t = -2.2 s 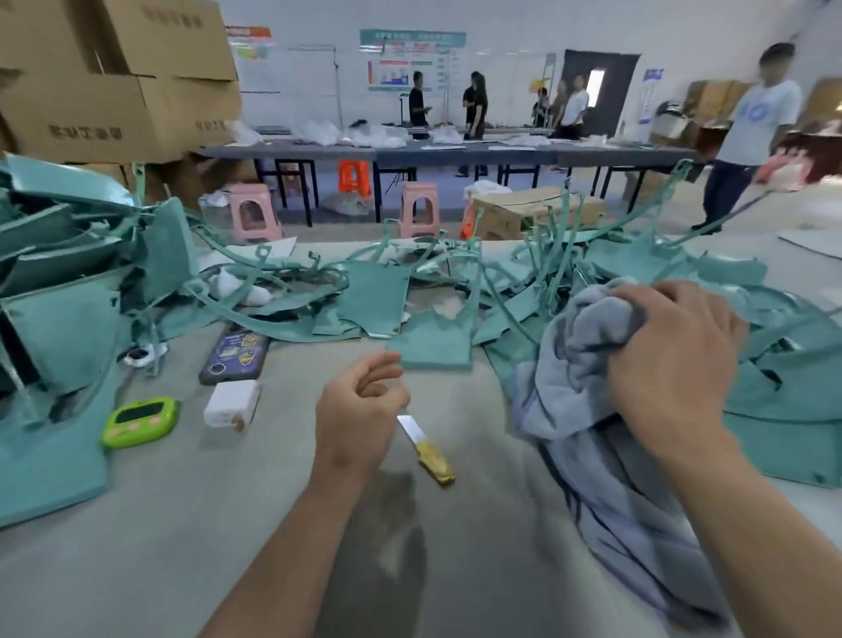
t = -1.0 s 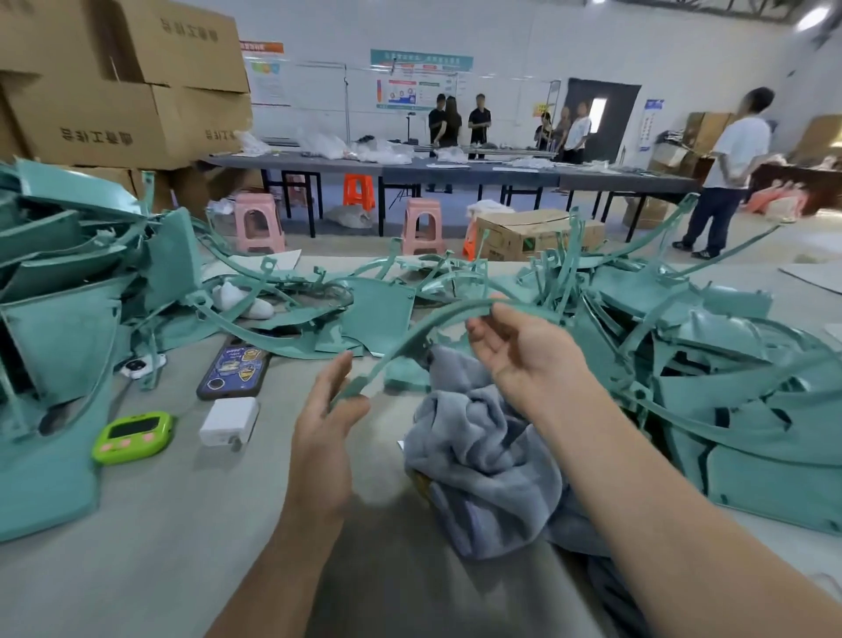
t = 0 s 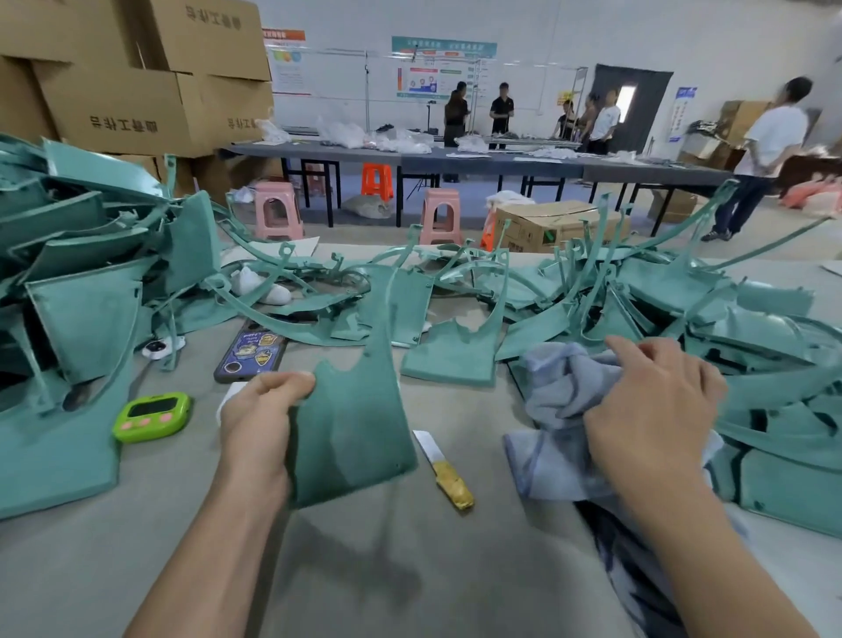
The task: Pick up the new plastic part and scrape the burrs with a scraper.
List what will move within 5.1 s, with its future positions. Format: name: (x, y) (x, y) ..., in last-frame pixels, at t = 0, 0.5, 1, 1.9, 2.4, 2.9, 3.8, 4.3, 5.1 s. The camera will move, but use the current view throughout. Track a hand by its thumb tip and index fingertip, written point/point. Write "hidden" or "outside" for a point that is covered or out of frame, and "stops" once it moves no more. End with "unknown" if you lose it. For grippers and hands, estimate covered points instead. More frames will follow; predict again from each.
grey-blue cloth: (592, 428) (611, 442) stops
yellow-handled scraper: (445, 471) (445, 471) (445, 471) (453, 476) (451, 398) (450, 397) (478, 393) (458, 392) (463, 406)
green plastic part with curved arm: (349, 428) (389, 393) (339, 361) (370, 395) (381, 396) (374, 391) (376, 401) (364, 403) (365, 419)
left hand: (315, 374)/(310, 377) (357, 401)/(335, 322) (347, 376)/(345, 354) (363, 410)/(380, 405) (378, 405)/(389, 379) (371, 405)/(375, 404) (377, 412)/(372, 427) (372, 423)/(372, 384) (348, 454)/(359, 423)
right hand: (617, 402)/(604, 360) (416, 413)/(443, 384) (454, 412)/(486, 432) (479, 487)/(484, 483) (455, 423)/(458, 454) (454, 420)/(459, 447) (482, 416)/(487, 433) (466, 416)/(453, 437) (472, 422)/(465, 440)

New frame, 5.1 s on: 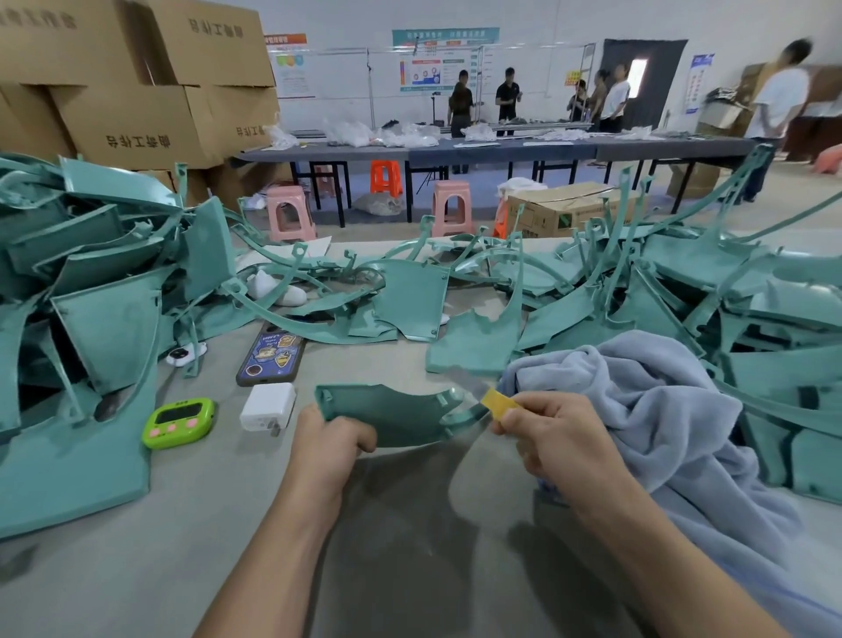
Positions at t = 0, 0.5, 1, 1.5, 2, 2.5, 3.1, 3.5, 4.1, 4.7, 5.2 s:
yellow-handled scraper: (489, 397) (488, 398) (462, 413) (495, 410) (471, 422) (529, 396) (510, 373) (560, 363) (516, 353) (430, 421) (476, 380)
green plastic part with curved arm: (388, 414) (384, 409) (371, 402) (349, 413) (342, 405) (336, 407) (358, 369) (359, 370) (355, 363) (372, 368) (373, 373)
left hand: (373, 450)/(383, 419) (372, 446)/(382, 411) (367, 437)/(360, 400) (329, 427)/(331, 412) (315, 418)/(321, 391) (316, 435)/(315, 410) (341, 404)/(340, 366) (347, 401)/(344, 375) (343, 394)/(341, 368) (378, 402)/(385, 371) (376, 404)/(380, 376)
right hand: (499, 414)/(493, 433) (500, 417)/(495, 438) (472, 435)/(465, 456) (507, 427)/(515, 452) (486, 432)/(505, 457) (537, 398)/(542, 433) (519, 390)/(505, 406) (560, 378)/(557, 411) (524, 377)/(507, 394) (448, 438)/(446, 454) (483, 396)/(483, 421)

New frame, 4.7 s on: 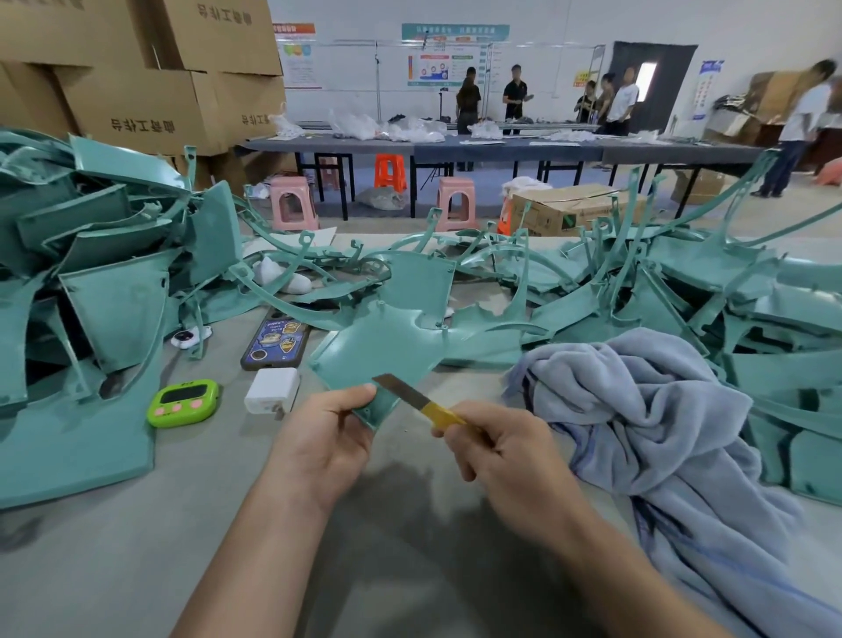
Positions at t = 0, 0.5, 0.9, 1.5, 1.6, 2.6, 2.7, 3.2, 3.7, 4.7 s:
yellow-handled scraper: (432, 410) (478, 372) (453, 381) (466, 410) (487, 373) (454, 431) (495, 383) (496, 382) (468, 398) (467, 424)
green plastic part with curved arm: (375, 358) (376, 363) (400, 377) (445, 465) (442, 451) (409, 371) (403, 379) stops
left hand: (381, 391)/(389, 361) (378, 394)/(383, 366) (407, 425)/(425, 381) (424, 428)/(434, 415) (416, 411)/(424, 411) (375, 373)/(377, 373) (372, 373)/(372, 372) (367, 380)/(370, 382) (362, 385)/(368, 386) (359, 384)/(362, 382)
right hand: (450, 427)/(447, 444) (485, 389)/(484, 413) (449, 399)/(433, 409) (472, 419)/(467, 442) (486, 395)/(476, 416) (468, 448)/(467, 460) (499, 406)/(509, 431) (503, 401)/(502, 426) (482, 416)/(499, 443) (480, 429)/(496, 449)

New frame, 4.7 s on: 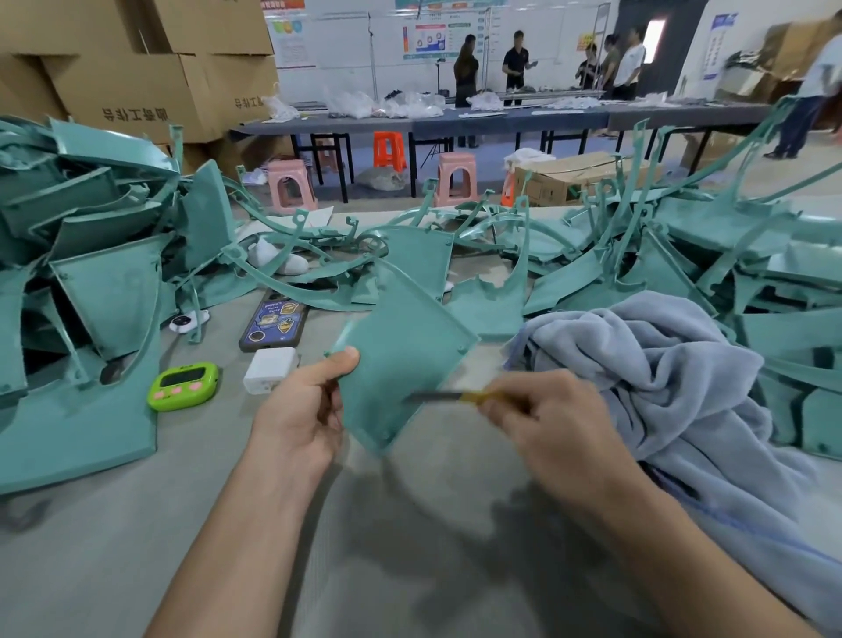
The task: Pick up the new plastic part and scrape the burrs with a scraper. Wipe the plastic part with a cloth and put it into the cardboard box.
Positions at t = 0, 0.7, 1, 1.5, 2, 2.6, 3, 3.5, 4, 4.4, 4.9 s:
grey-blue cloth: (664, 388) (664, 388) (664, 388) (664, 388) (664, 388) (664, 388) (672, 392) (621, 419) (617, 417) (663, 425) (641, 411)
yellow-handled scraper: (470, 397) (472, 426) (516, 347) (482, 379) (536, 331) (487, 399) (478, 442) stops
green plastic part with curved arm: (399, 355) (381, 414) (394, 424) (390, 437) (359, 429) (360, 424) (392, 417) (432, 391) (453, 363) (453, 412) (447, 386)
left hand: (359, 360)/(361, 358) (351, 347)/(363, 390) (366, 359)/(354, 396) (362, 363)/(349, 406) (342, 354)/(339, 384) (323, 354)/(312, 392) (358, 353)/(373, 371) (389, 352)/(447, 371) (414, 357)/(454, 364) (402, 376)/(429, 351) (440, 327)/(492, 337)
right hand: (483, 401)/(499, 420) (487, 431)/(467, 441) (519, 365)/(512, 386) (484, 394)/(475, 409) (519, 354)/(510, 371) (489, 395)/(508, 428) (571, 368)/(565, 362) (430, 421)/(422, 407) (444, 416)/(448, 413) (576, 337)/(570, 343) (484, 353)/(483, 323)

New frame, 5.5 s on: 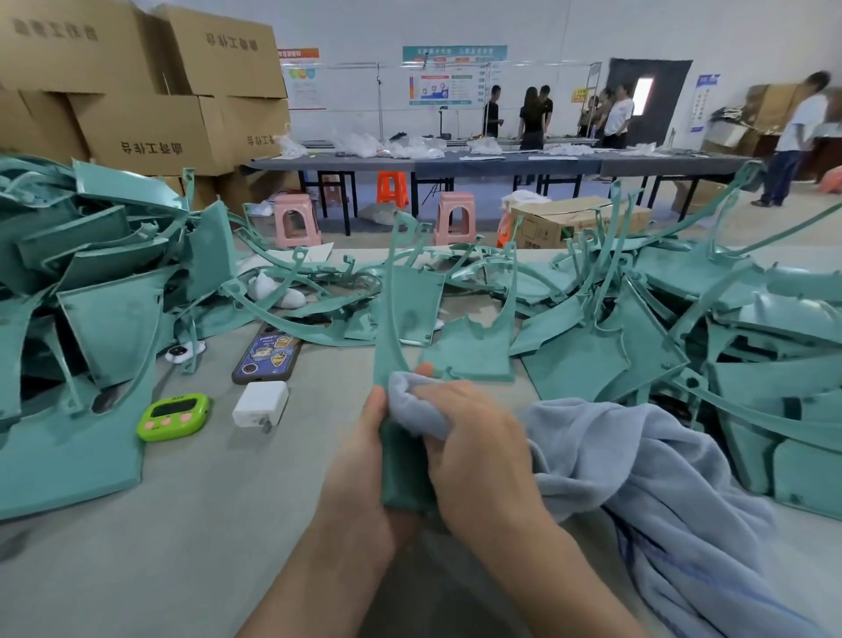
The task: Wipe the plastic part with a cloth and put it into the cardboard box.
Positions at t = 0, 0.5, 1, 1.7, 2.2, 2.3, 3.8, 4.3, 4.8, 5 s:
grey-blue cloth: (612, 467) (601, 465) (600, 446) stops
green plastic part with curved arm: (405, 447) (398, 429) (423, 426) (521, 602) outside outside hidden hidden hidden hidden
left hand: (393, 386)/(430, 381) (360, 378)/(423, 384) (400, 406)/(417, 401) (403, 360)/(425, 367) (490, 424)/(515, 433) (472, 397)/(519, 434) unknown
right hand: (432, 419)/(403, 405) (421, 462)/(382, 423) (534, 429)/(517, 318) (565, 549)/(532, 528) (635, 574)/(602, 526) (650, 587)/(619, 538) unknown

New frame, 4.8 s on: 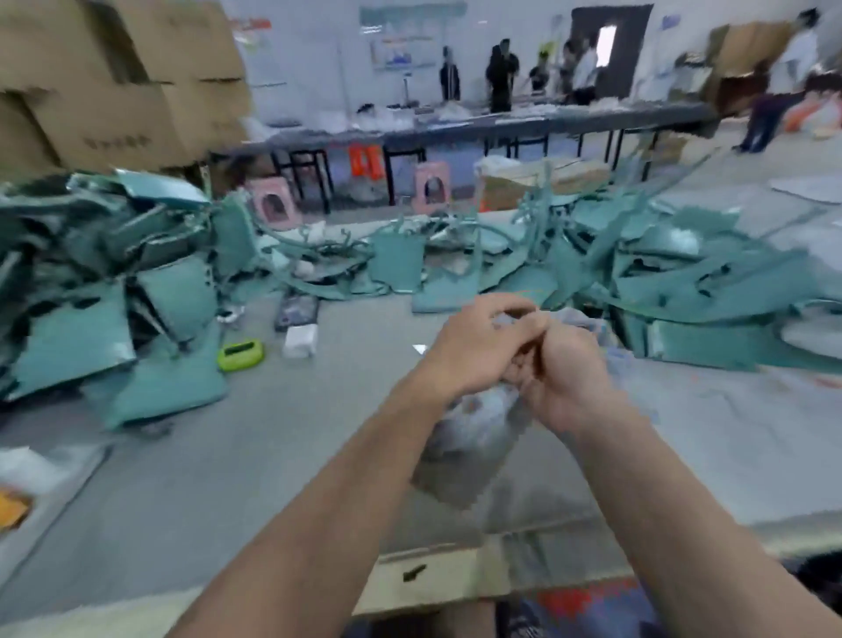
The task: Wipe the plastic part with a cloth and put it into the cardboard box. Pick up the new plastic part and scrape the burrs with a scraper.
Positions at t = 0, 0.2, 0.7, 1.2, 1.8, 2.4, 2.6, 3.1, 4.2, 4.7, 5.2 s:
grey-blue cloth: (487, 414) (487, 414) (487, 414) (487, 414) (487, 414) (459, 353) (483, 340) (512, 338) stops
yellow-handled scraper: (403, 369) (403, 369) (403, 369) (403, 369) (403, 369) (403, 369) (403, 369) (411, 368) (390, 320) (412, 313) (406, 310)
green plastic part with curved arm: (445, 291) (445, 291) (417, 287) (393, 283) (442, 299) (323, 287) (302, 290) (315, 294) (350, 317) (346, 321) (340, 322)
left hand: (544, 318)/(543, 315) (381, 320)/(384, 307) (307, 348)/(322, 331) (329, 332)/(339, 319) (353, 282)/(375, 286) (300, 281)/(297, 270) (285, 278)/(278, 270) (328, 294)/(281, 244) (349, 325)/(347, 298) (344, 328)/(346, 326) (341, 328)/(341, 333)
right hand: (516, 322)/(503, 316) (394, 325)/(394, 312) (368, 313)/(400, 281) (385, 286)/(378, 291) (477, 282)/(462, 263) (445, 340)/(435, 316) (516, 299)/(503, 275) (430, 351)/(429, 349) (391, 316)/(387, 327) (412, 312)/(406, 329) (404, 311)/(400, 325)

